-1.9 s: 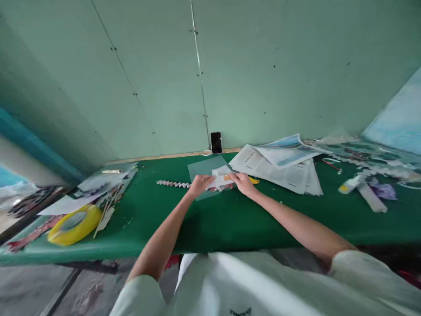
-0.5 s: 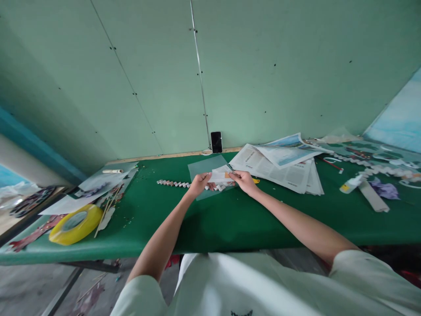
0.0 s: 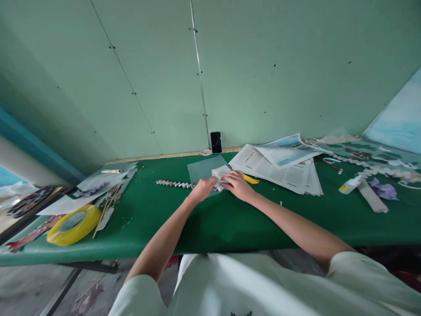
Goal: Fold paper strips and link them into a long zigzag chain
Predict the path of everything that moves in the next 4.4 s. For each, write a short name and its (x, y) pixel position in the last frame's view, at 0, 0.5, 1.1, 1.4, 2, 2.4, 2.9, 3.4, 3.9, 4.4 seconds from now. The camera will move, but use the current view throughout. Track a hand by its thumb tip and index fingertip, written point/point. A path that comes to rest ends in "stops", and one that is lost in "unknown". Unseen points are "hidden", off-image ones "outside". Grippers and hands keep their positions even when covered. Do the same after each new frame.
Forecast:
small folded newspaper strip: (220, 183) (219, 179) (220, 176) (219, 174) (220, 175) (221, 176) (220, 176) (220, 179) (223, 181) (224, 181)
left hand: (218, 182)/(218, 187) (211, 174)/(212, 181) (210, 171)/(211, 182) (213, 173)/(213, 178) (211, 175)/(213, 177) (211, 178)/(215, 179) (210, 177)/(219, 175) (205, 168)/(221, 179) (226, 187)/(227, 189) (225, 183)/(226, 191)
right hand: (221, 185)/(221, 183) (227, 175)/(228, 180) (232, 171)/(232, 178) (230, 173)/(229, 175) (232, 172)/(231, 173) (232, 172)/(232, 173) (233, 173)/(231, 178) (235, 176)/(233, 181) (230, 177)/(227, 175) (229, 174)/(231, 181)

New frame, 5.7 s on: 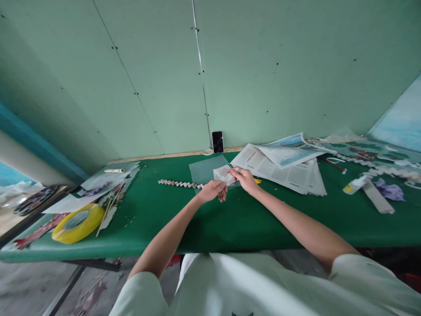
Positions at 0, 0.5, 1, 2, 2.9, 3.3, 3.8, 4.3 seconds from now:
left hand: (228, 182)/(225, 192) (226, 182)/(224, 192) (227, 188)/(231, 192) (226, 185)/(230, 190) (227, 186)/(229, 193) (228, 187)/(230, 192) (230, 191)/(230, 195) (229, 190)/(229, 193)
right hand: (230, 170)/(228, 175) (229, 173)/(226, 180) (230, 182)/(219, 174) (225, 177)/(219, 177) (226, 182)/(221, 171) (225, 180)/(229, 189) (226, 182)/(225, 187) (226, 181)/(224, 185)

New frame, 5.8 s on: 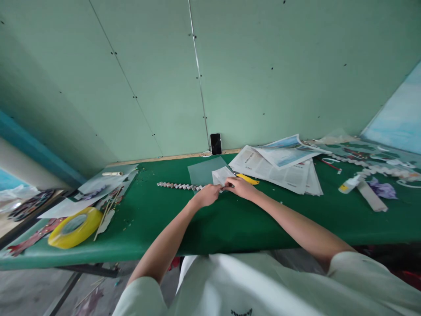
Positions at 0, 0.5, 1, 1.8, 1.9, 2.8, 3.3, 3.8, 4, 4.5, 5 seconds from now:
small folded newspaper strip: (224, 187) (225, 185) (224, 185) (224, 181) (224, 181) (223, 177) (221, 176) (222, 177) (221, 178) (224, 182) (225, 182)
left hand: (215, 193)/(221, 194) (215, 191)/(222, 193) (215, 191)/(221, 193) (222, 183)/(222, 192) (222, 182)/(221, 190) (220, 178)/(216, 187) (214, 173)/(216, 172) (215, 176)/(217, 179) (218, 179)/(218, 177) (225, 185)/(224, 193) (225, 186)/(225, 192)
right hand: (223, 188)/(227, 188) (225, 185)/(225, 185) (225, 184)/(225, 185) (227, 180)/(228, 183) (227, 179)/(229, 183) (230, 174)/(229, 174) (229, 173)/(227, 172) (231, 174)/(229, 177) (229, 176)/(227, 177) (228, 177)/(227, 177) (228, 176)/(230, 182)

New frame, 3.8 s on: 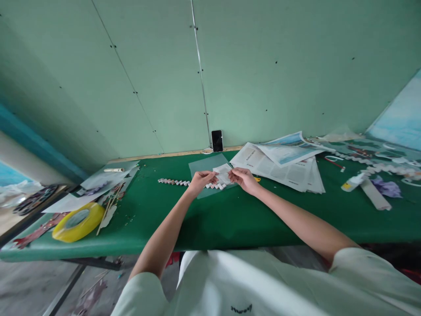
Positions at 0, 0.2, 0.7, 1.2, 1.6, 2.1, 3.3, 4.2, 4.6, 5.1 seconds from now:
left hand: (216, 173)/(218, 176) (218, 176)/(219, 174) (225, 182)/(224, 190) (225, 183)/(226, 189) (224, 181)/(229, 180) (221, 176)/(228, 177) (227, 182)/(225, 187) stops

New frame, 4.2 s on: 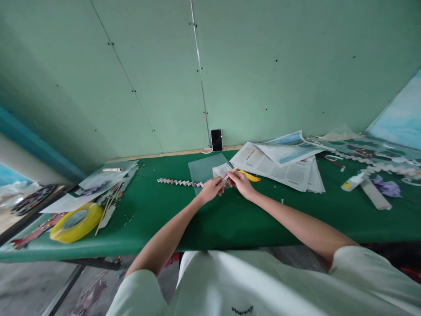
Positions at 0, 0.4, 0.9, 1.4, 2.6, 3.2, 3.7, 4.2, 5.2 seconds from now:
right hand: (228, 172)/(226, 179) (228, 173)/(226, 180) (228, 173)/(224, 178) (225, 178)/(229, 187) (242, 161)/(237, 165) (226, 177)/(225, 182) (228, 180)/(219, 173) (228, 182)/(218, 176) (226, 182)/(224, 180)

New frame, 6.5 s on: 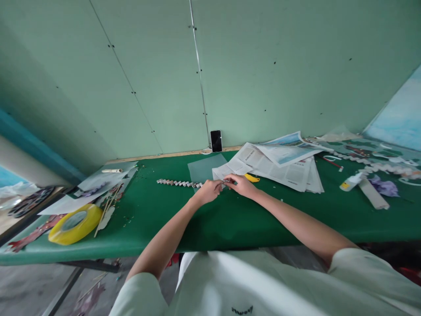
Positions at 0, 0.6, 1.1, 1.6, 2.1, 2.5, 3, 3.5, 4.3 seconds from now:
left hand: (219, 187)/(224, 190) (218, 182)/(223, 185) (218, 180)/(223, 179) (219, 179)/(219, 178) (220, 179)/(221, 180) (218, 180)/(221, 183) (222, 183)/(223, 186) (217, 183)/(223, 182) (222, 182)/(219, 188)

